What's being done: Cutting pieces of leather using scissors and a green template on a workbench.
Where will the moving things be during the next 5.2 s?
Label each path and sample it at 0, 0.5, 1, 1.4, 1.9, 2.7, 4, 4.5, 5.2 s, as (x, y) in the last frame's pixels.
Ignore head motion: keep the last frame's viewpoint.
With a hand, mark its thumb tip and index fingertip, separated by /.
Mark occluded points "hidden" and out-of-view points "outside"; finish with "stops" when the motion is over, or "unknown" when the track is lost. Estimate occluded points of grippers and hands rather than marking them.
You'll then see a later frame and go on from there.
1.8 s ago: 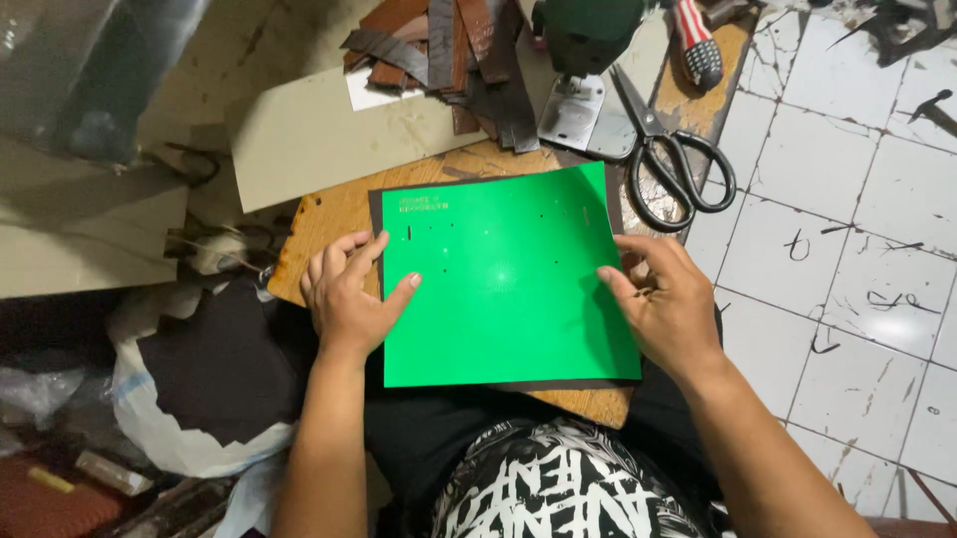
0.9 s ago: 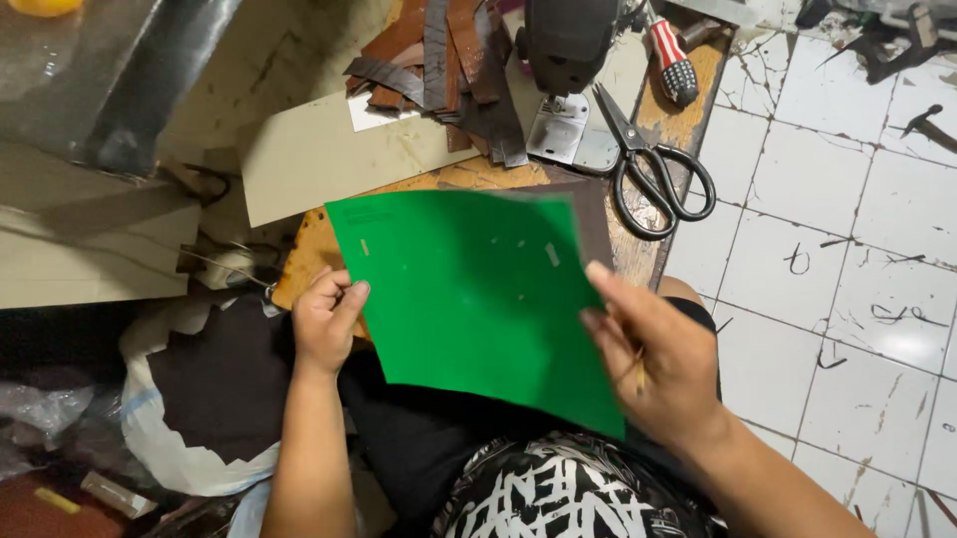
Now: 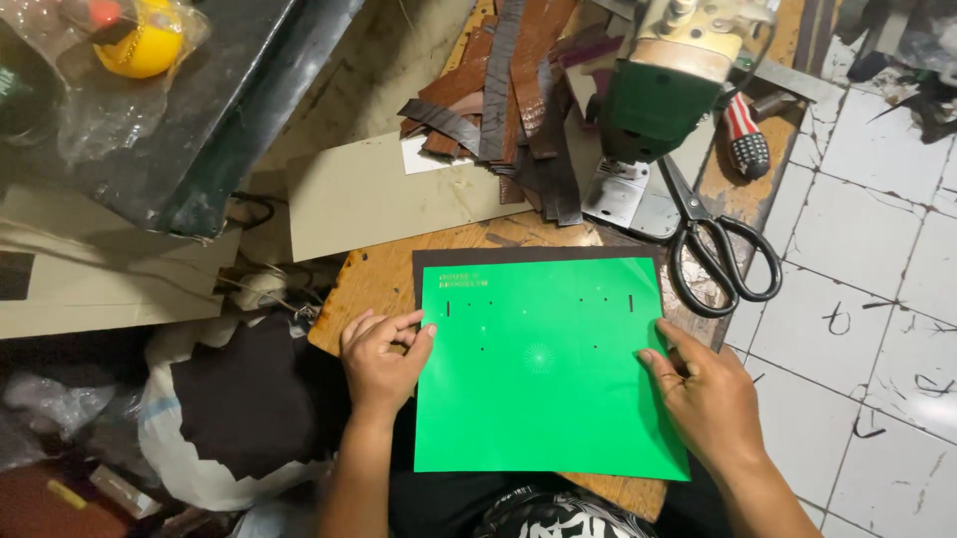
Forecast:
green template sheet: (544, 368) (546, 367) (541, 361) (540, 361) (539, 354) (551, 349) (549, 361) stops
thin marking pen: (685, 403) (674, 375) (664, 375) (670, 368) (679, 359) hidden (683, 367) (677, 360) (657, 373)
left hand: (428, 326)/(422, 317) (428, 321)/(422, 315) (431, 323)/(425, 317) (428, 324)/(421, 314) (430, 323)/(422, 313) (371, 411)/(416, 398) (501, 399)/(475, 316) stops
right hand: (644, 359)/(659, 322) (643, 359)/(660, 322) (645, 355)/(661, 322) (648, 353)/(659, 322) (656, 361)/(664, 323) (632, 383)/(654, 331) (653, 380)/(661, 325) (661, 408)/(667, 339) (659, 425)/(671, 343)

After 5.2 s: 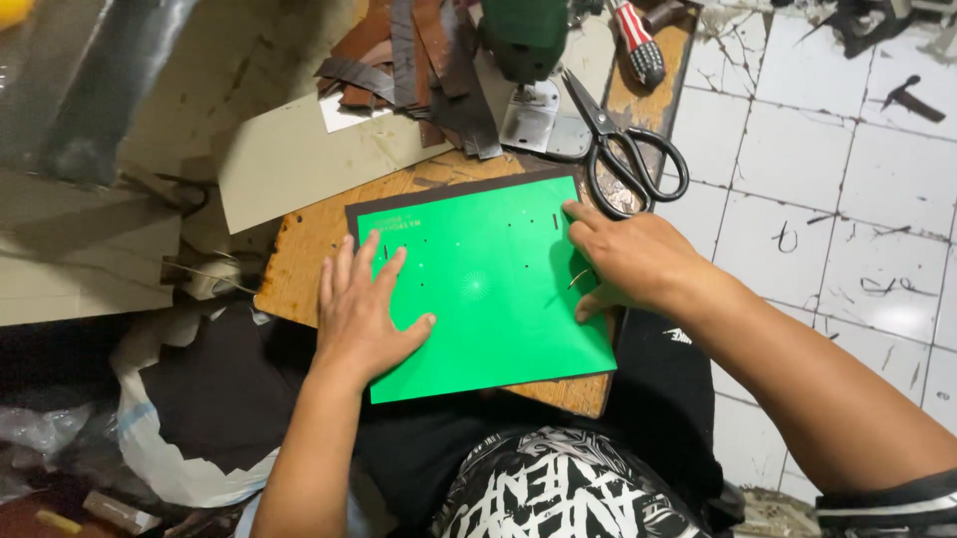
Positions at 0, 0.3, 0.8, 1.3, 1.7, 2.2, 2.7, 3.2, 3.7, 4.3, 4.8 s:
thin marking pen: (579, 276) (554, 271) (562, 260) (446, 189) (345, 258) (351, 279) (347, 250) (360, 197) (352, 200) (347, 217) (341, 251)
left hand: (435, 324)/(404, 253) (460, 300)/(420, 240) (467, 291)/(420, 235) (461, 292)/(414, 238) (450, 293)/(400, 237) (457, 293)/(407, 238) (458, 291)/(404, 231) (457, 289)/(404, 228) (463, 289)/(407, 226) (459, 288)/(394, 227) (453, 276)/(419, 216)
right hand: (585, 324)/(588, 246) (585, 325)/(553, 221) (583, 323)/(548, 222) (426, 189)/(432, 209) (330, 285)/(354, 284) (333, 296)/(342, 292) (333, 279)/(349, 279) (336, 213)/(355, 222) (329, 216)/(358, 226) (330, 240)/(364, 246) (328, 277)/(356, 279)

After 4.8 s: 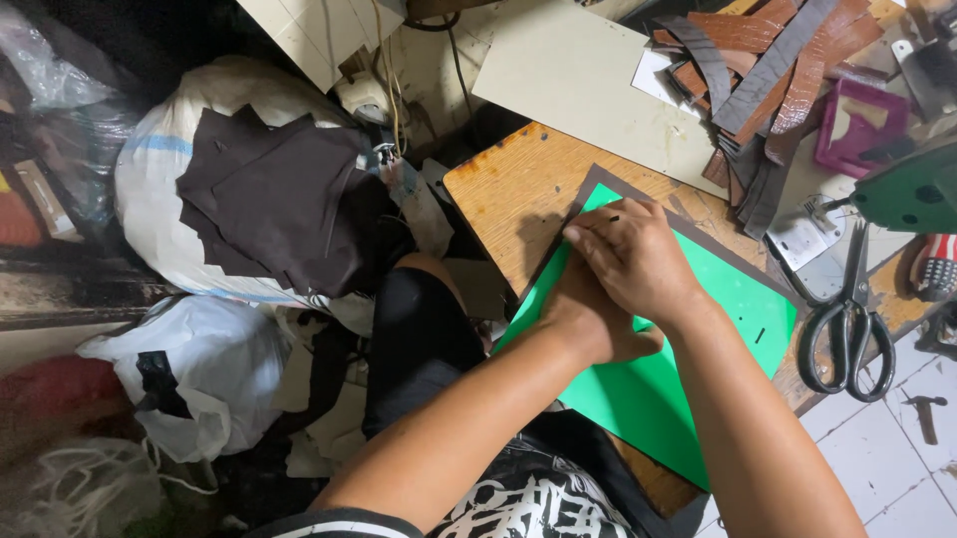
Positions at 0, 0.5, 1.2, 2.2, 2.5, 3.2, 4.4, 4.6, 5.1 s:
thin marking pen: (606, 223) (573, 256) (552, 291) (668, 192) (662, 187) (660, 191) (744, 240) (754, 253) (782, 269)
left hand: (631, 307)/(658, 238) (589, 282)/(655, 252) (616, 295)/(647, 251) (665, 338)/(651, 255) (662, 336)/(651, 257) (668, 340)/(655, 261) (664, 341)/(674, 251) (663, 342)/(673, 254) (670, 341)/(691, 267)
right hand: (570, 233)/(591, 255) (546, 269)/(561, 280) (525, 299)/(538, 300) (640, 184)/(636, 190) (636, 184)/(632, 179) (634, 188)/(631, 182) (716, 238)/(713, 234) (729, 248)/(726, 242) (762, 261)/(748, 258)

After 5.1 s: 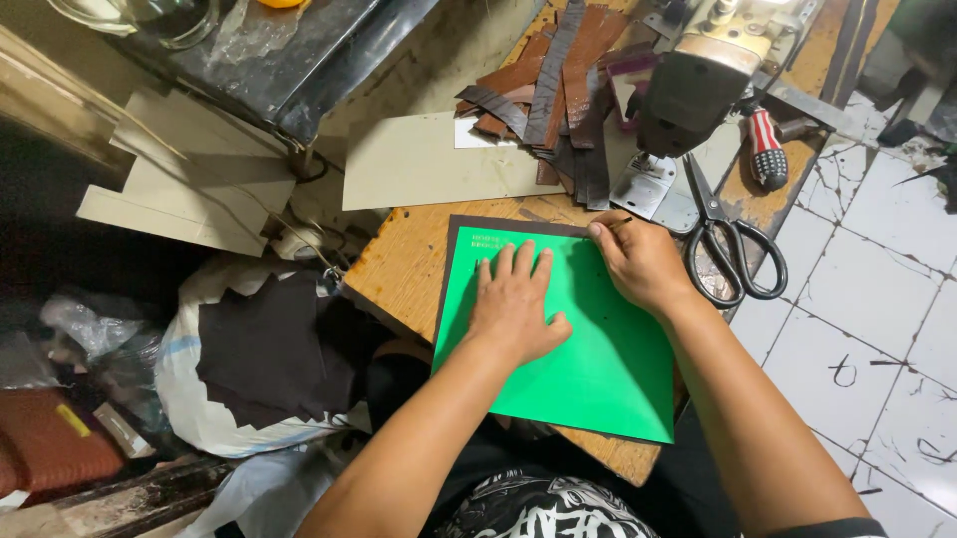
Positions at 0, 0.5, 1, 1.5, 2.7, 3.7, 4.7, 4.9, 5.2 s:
green template sheet: (559, 329) (559, 329) (559, 329) (559, 329) (559, 329) (559, 329) (559, 329) (548, 330) (534, 355)
thin marking pen: (618, 223) (647, 222) (661, 229) (686, 227) (707, 237) (711, 282) (722, 339) hidden hidden
left hand: (560, 321)/(550, 255) (573, 320)/(583, 257) (597, 281)/(612, 258) (613, 273)/(622, 252) (602, 290)/(651, 255) (655, 318)/(650, 259) (653, 329)/(634, 261) (637, 340)/(609, 272) (621, 360)/(589, 293)
right hand: (595, 225)/(592, 227) (620, 227)/(615, 227) (641, 231)/(638, 229) (660, 231)/(657, 229) (683, 238)/(678, 234) (682, 281)/(679, 283) (720, 349)/(698, 342) (657, 413)/(677, 397) (644, 440)/(661, 410)

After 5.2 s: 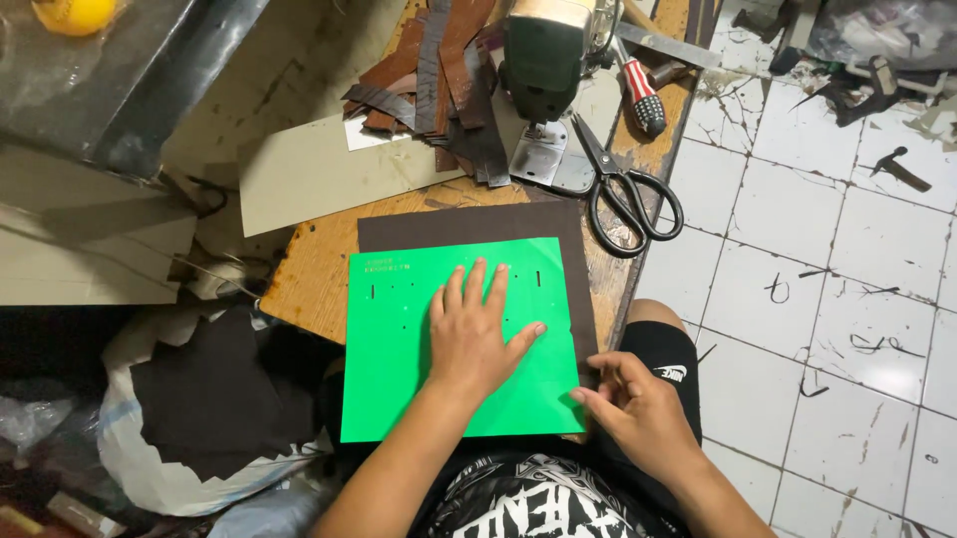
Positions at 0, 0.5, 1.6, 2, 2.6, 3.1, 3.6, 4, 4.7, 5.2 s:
green template sheet: (461, 338) (463, 342) (369, 114) (390, 114) stops
dark brown leather sheet: (476, 226) (476, 226) (476, 226) (476, 226) (481, 304) (495, 309) (497, 317) (493, 335) (404, 233) (460, 258)
thin marking pen: hidden hidden (671, 378) (711, 363) (647, 343) (633, 370) (656, 365) (666, 347) (642, 268) (629, 223)
left hand: (542, 324)/(500, 266) (382, 374)/(312, 341) (362, 197)/(345, 186) (325, 236)/(323, 228) (368, 380)/(364, 357) (389, 410)/(389, 390) (395, 418)/(377, 397) (387, 428)/(386, 390) (296, 383)/(261, 324) (436, 396)/(415, 366)
right hand: (578, 395)/(590, 364) (588, 409)/(599, 424) (673, 388)/(673, 395) (684, 381)/(691, 367) (645, 369)/(636, 345) (603, 384)/(620, 366) (628, 382)/(640, 358) (633, 367)/(629, 348) (598, 175)/(600, 160) (622, 243)/(618, 217)

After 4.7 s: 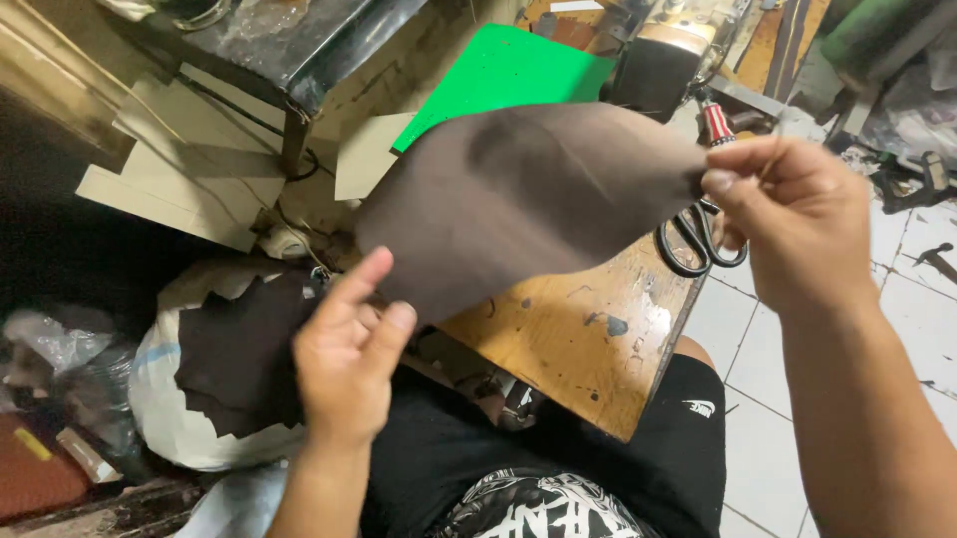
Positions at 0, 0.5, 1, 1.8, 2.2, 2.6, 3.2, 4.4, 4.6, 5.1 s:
dark brown leather sheet: (516, 202) (529, 252) (526, 264) (526, 273) stops
black-handled scissors: (695, 236) (695, 236) (695, 236) (695, 236) (678, 211) (708, 246) (586, 496) (558, 475) stops
thin marking pen: (709, 283) (698, 244) (641, 219) (633, 193) (630, 181) stops
left hand: (411, 306)/(387, 252) (489, 373)/(472, 344) (498, 392)/(478, 368) (509, 404)/(495, 378) (508, 404)/(500, 381) (498, 411)/(475, 380) (481, 385)/(488, 384) (485, 392)/(493, 398) (485, 392)/(495, 399) (499, 406)/(499, 397)
right hand: (707, 173)/(713, 159) (690, 260)/(687, 237) (646, 236)/(652, 236) (633, 197)/(633, 196) (684, 234)/(708, 240) (717, 288)/(732, 276) outside/(579, 520) (560, 513)/(546, 493) (562, 514)/(550, 494) (560, 516)/(553, 497)

